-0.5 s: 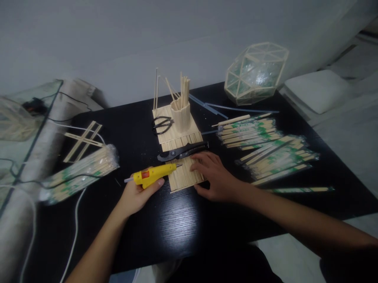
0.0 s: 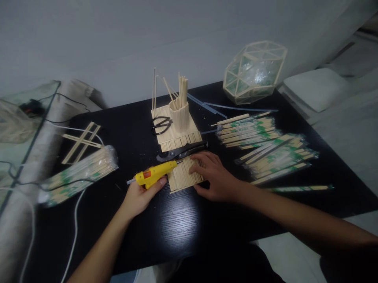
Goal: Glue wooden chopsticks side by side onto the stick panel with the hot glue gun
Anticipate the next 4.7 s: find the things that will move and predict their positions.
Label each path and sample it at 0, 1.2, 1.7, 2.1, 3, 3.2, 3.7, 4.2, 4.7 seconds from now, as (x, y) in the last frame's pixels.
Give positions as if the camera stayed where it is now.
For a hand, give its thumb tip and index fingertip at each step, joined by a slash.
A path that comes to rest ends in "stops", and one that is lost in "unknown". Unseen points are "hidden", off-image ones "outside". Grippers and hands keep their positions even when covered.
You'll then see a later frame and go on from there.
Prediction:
yellow hot glue gun: (155, 174) (159, 175) (160, 175) (157, 174) (161, 175) (161, 176) (163, 178) stops
left hand: (168, 179)/(166, 175) (169, 180)/(170, 175) (169, 180)/(170, 174) (167, 178)/(168, 175) (166, 177)/(164, 181) (167, 177)/(165, 181) (168, 179)/(167, 182) stops
right hand: (196, 185)/(190, 175) (195, 185)/(190, 175) (191, 186)/(190, 173) (191, 185)/(190, 173) (191, 179)/(194, 167) (198, 168)/(208, 173) (202, 163)/(218, 171) stops

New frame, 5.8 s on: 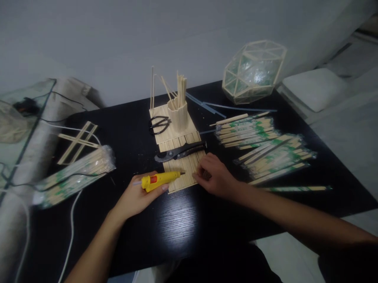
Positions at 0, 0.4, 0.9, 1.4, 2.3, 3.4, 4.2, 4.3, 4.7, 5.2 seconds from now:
yellow hot glue gun: (159, 181) (161, 183) (163, 185) (166, 188) (165, 186) (163, 178) (159, 174) (160, 175) stops
left hand: (167, 185)/(165, 188) (168, 186)/(163, 191) (170, 188)/(161, 195) (171, 190)/(161, 197) (172, 188)/(163, 194) (169, 181)/(163, 187) (165, 176)/(165, 180) (165, 177)/(163, 183) (167, 178)/(160, 187) (167, 179)/(160, 187)
right hand: (195, 172)/(203, 177) (193, 175)/(199, 177) (195, 175)/(197, 176) (197, 183)/(194, 177) (196, 183)/(194, 177) (195, 183)/(194, 177) (195, 171)/(204, 178) (196, 170)/(205, 177) (197, 167)/(206, 175) (198, 164)/(206, 172)

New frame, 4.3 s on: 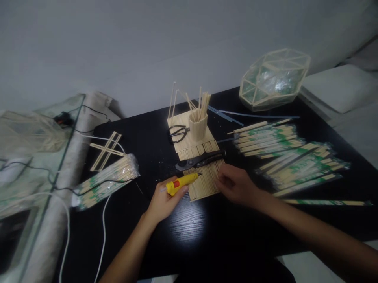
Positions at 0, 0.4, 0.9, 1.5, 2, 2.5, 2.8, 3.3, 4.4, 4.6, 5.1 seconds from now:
right hand: (217, 178)/(227, 186) (218, 176)/(228, 185) (219, 173)/(228, 182) (220, 170)/(231, 178) stops

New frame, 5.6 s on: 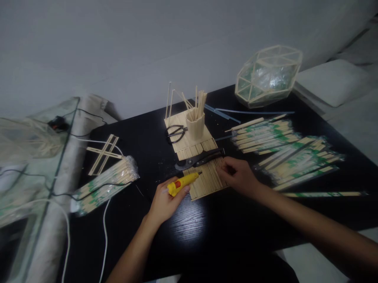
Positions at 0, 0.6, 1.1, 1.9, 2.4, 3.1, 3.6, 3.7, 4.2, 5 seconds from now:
yellow hot glue gun: (182, 183) (183, 183) (183, 183) (182, 183) (181, 183) (184, 184) (186, 185) (186, 187) (189, 193) (188, 194)
left hand: (187, 185)/(183, 193) (187, 186)/(184, 192) (187, 186)/(184, 192) (188, 186)/(186, 190) (188, 186)/(185, 188) (191, 189)/(185, 195) (193, 188)/(185, 196) (194, 190)/(185, 197) (197, 197)/(186, 204) (196, 197)/(184, 204)
right hand: (218, 168)/(229, 175) (218, 167)/(229, 175) (218, 168)/(229, 175) (218, 168)/(229, 175) (217, 175)/(217, 173) (215, 190)/(206, 174) stops

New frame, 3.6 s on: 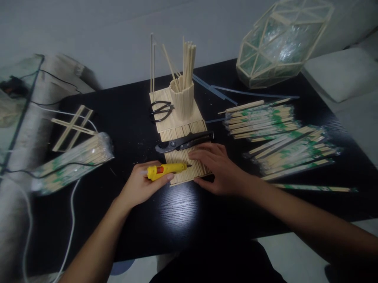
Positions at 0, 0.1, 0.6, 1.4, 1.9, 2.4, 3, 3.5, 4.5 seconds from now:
yellow hot glue gun: (165, 170) (165, 171) (167, 178) (166, 179) (166, 179) (167, 180) (166, 179) (166, 176) (164, 172)
left hand: (173, 173)/(163, 181) (173, 175)/(163, 182) (175, 183)/(163, 189) (175, 182)/(161, 189) (174, 182)/(161, 190) (175, 184)/(162, 191) (174, 181)/(161, 189) (173, 180)/(163, 188) (171, 174)/(160, 184)

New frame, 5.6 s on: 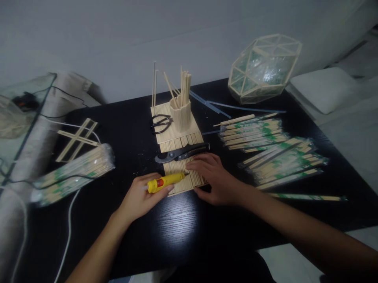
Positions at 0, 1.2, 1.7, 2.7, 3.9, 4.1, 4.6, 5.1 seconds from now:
yellow hot glue gun: (165, 182) (146, 176) (150, 177) (151, 176) (153, 177) stops
left hand: (172, 185)/(161, 194) (157, 178)/(156, 183) (159, 178)/(160, 183) (160, 178)/(160, 183) (163, 179)/(160, 184) (164, 180)/(158, 187) (165, 180)/(158, 190) (166, 180)/(158, 191)
right hand: (197, 187)/(186, 170) (197, 187)/(186, 172) (196, 187)/(190, 178) stops

